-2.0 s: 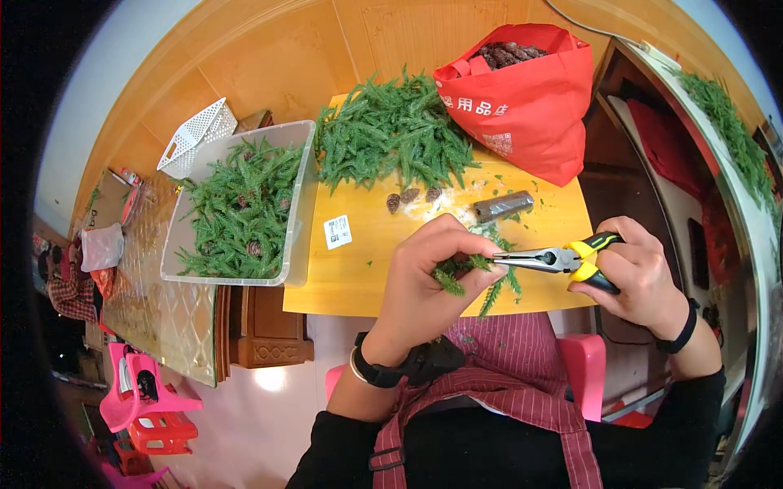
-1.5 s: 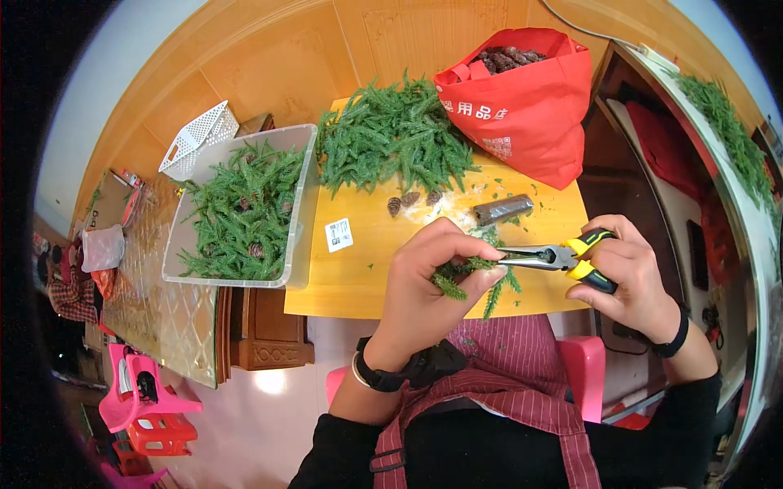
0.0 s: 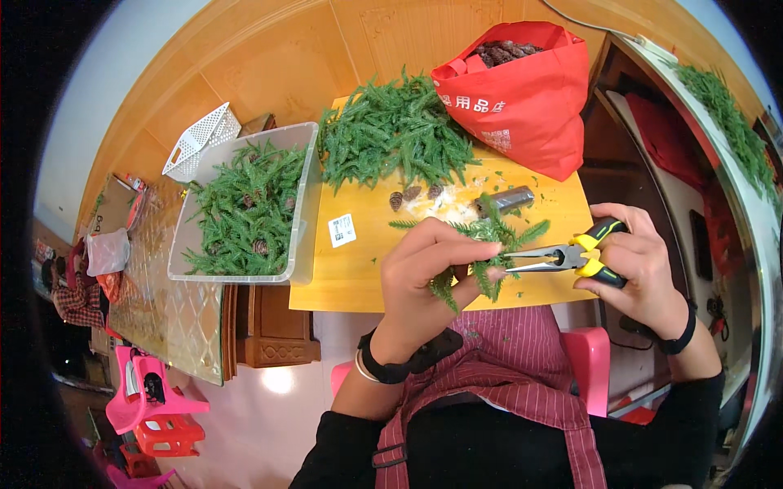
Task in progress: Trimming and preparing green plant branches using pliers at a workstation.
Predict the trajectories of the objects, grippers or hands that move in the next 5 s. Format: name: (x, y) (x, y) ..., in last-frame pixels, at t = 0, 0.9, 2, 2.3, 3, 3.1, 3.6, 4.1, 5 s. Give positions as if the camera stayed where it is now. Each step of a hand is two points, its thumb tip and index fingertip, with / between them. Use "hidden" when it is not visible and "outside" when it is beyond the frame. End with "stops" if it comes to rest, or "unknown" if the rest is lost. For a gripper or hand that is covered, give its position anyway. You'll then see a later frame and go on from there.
yellow and black needle-nose pliers: (577, 257) (570, 259) (608, 214) (567, 212) (560, 201) stops
green fir sprig with pine cone: (485, 251) (475, 275) (475, 271) (442, 242) (248, 209) (225, 209) (195, 210) hidden hidden
left hand: (491, 273)/(492, 248) (496, 282)/(497, 261) (476, 289)/(478, 267) (394, 230)/(403, 216) (219, 209)/(219, 214) (197, 202)/(196, 211) (167, 208)/(172, 215) (204, 178)/(194, 155) (424, 131)/(427, 117)
right hand: (582, 290)/(607, 264) (577, 297)/(595, 276) (613, 279)/(600, 262) (577, 242)/(589, 236) (571, 236)/(577, 222) (571, 235)/(576, 219) (558, 242)/(557, 212) (546, 196)/(547, 160) (540, 165)/(545, 143)

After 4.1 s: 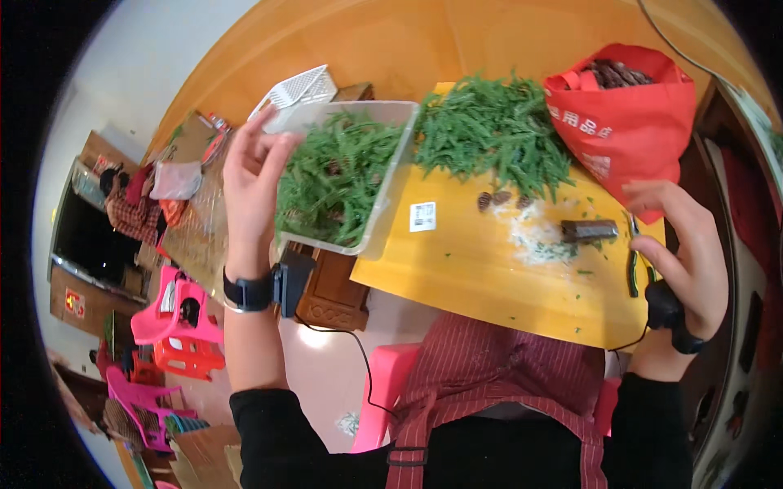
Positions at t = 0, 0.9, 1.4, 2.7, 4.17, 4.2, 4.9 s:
green fir sprig: hidden (508, 127) (539, 134) (600, 151) (605, 159) stops
left hand: (287, 137)/(279, 111) (522, 138)/(527, 123) (518, 129)/(514, 121) (583, 163)/(580, 134) (587, 132)/(591, 104) (593, 139)/(595, 105) (588, 152)/(591, 138)
right hand: (635, 247)/(645, 210) (634, 209)/(643, 187) (621, 186)/(626, 149) (628, 165)/(623, 119) (605, 201)/(603, 127) (605, 203)/(602, 126) (632, 162)/(628, 127)

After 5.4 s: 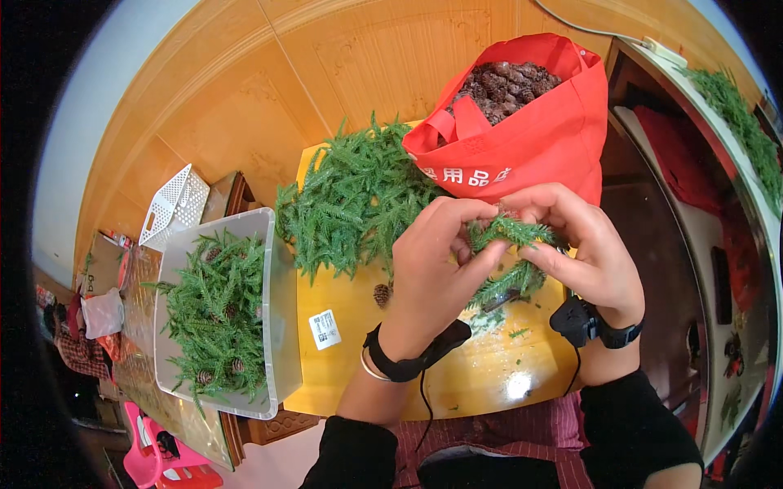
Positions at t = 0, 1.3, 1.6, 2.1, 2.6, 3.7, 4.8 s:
green fir sprig: (509, 247) (511, 269) (503, 262) (513, 265) (513, 264) (529, 273) (534, 293)
left hand: (490, 244)/(484, 212) (472, 260)/(468, 243) (473, 265)/(463, 243) (476, 268)/(468, 260) (492, 263)/(484, 254) (499, 264)/(504, 255) (523, 297)/(523, 293)
right hand: (528, 252)/(514, 207) (564, 251)/(537, 226) (538, 258)/(523, 207) (545, 255)/(526, 209) (533, 262)/(520, 240) (538, 276)/(518, 234) (537, 293)/(531, 278)

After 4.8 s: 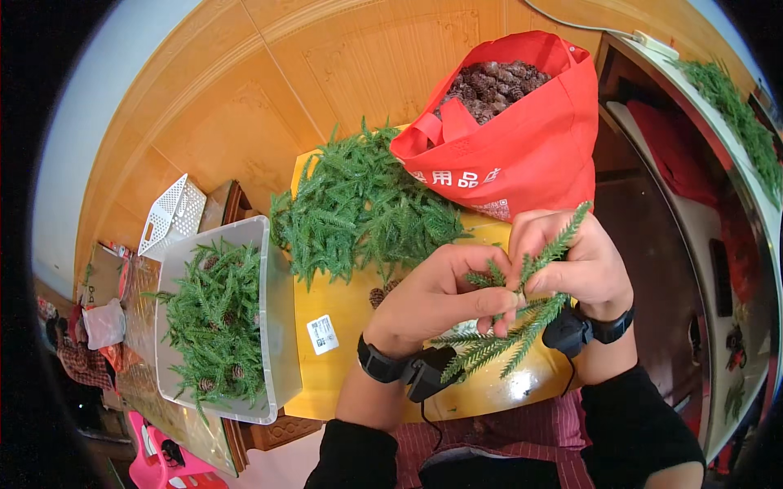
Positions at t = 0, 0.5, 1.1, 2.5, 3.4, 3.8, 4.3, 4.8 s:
green fir sprig: (526, 293) (465, 250) (479, 239) (502, 247) (508, 236) stops
left hand: (514, 297)/(515, 293) (435, 232)/(437, 226) (445, 232)/(443, 215) (480, 241)/(483, 230) (488, 241)/(489, 222) (484, 238)/(485, 222) stops
right hand: (528, 293)/(522, 279) (540, 245)/(518, 151) (538, 209)/(518, 183) (506, 255)/(516, 235) (519, 240)/(498, 208) (511, 236)/(494, 208) (510, 230)/(512, 217) (507, 235)/(509, 216)

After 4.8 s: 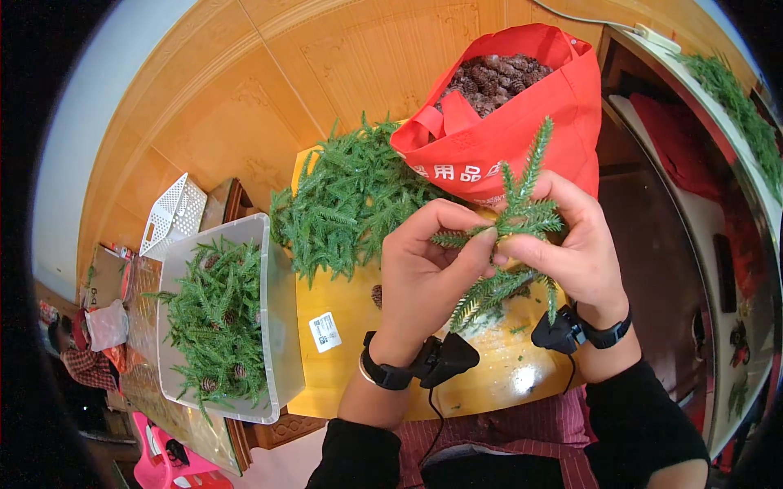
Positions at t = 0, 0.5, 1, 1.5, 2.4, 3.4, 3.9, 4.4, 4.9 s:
green fir sprig: (511, 233) (510, 237) (509, 238) (518, 246) (515, 284) (511, 262) (529, 269) (534, 266) (528, 276)
left hand: (491, 237)/(486, 222) (492, 238)/(487, 223) (486, 235)/(485, 221) (487, 235)/(488, 223) (497, 277)/(503, 263) (494, 249)/(496, 237) (498, 265)/(504, 254) (510, 267)/(514, 250) (512, 271)/(511, 261)
right hand: (510, 231)/(512, 211) (512, 241)/(506, 214) (512, 237)/(504, 213) (529, 201)/(516, 207) (519, 290)/(547, 277) (528, 244)/(558, 238) (545, 273)/(534, 264) (548, 272)/(544, 243) (550, 272)/(545, 254)

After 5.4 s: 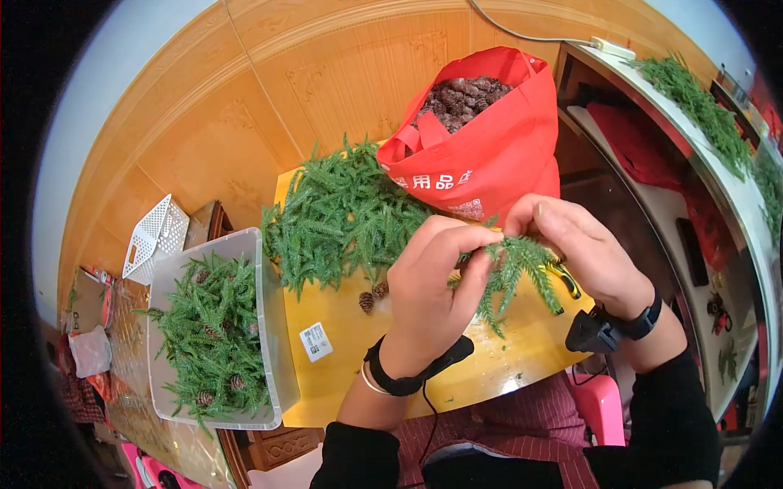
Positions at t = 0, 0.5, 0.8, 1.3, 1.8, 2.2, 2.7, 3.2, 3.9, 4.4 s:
green fir sprig: (508, 259) (508, 273) (506, 272) (501, 255) (518, 254) (527, 254) (526, 242) (518, 251) (523, 269) (552, 284)
left hand: (478, 252)/(487, 234) (492, 265)/(500, 251) (490, 263)/(494, 251) (483, 249)/(488, 244) (480, 255)/(481, 235) (493, 283)/(517, 274) (498, 282)/(513, 272) (490, 263)/(506, 261) (499, 261)/(501, 250) (513, 318)/(526, 321)
right hand: (529, 222)/(515, 234) (524, 285)/(525, 267) (512, 283)/(529, 265) (517, 241)/(533, 237) (562, 196)/(511, 198) (545, 265)/(530, 256) (533, 292)/(541, 258) (527, 272)/(537, 247) (537, 256)/(543, 248) (570, 316)/(581, 317)

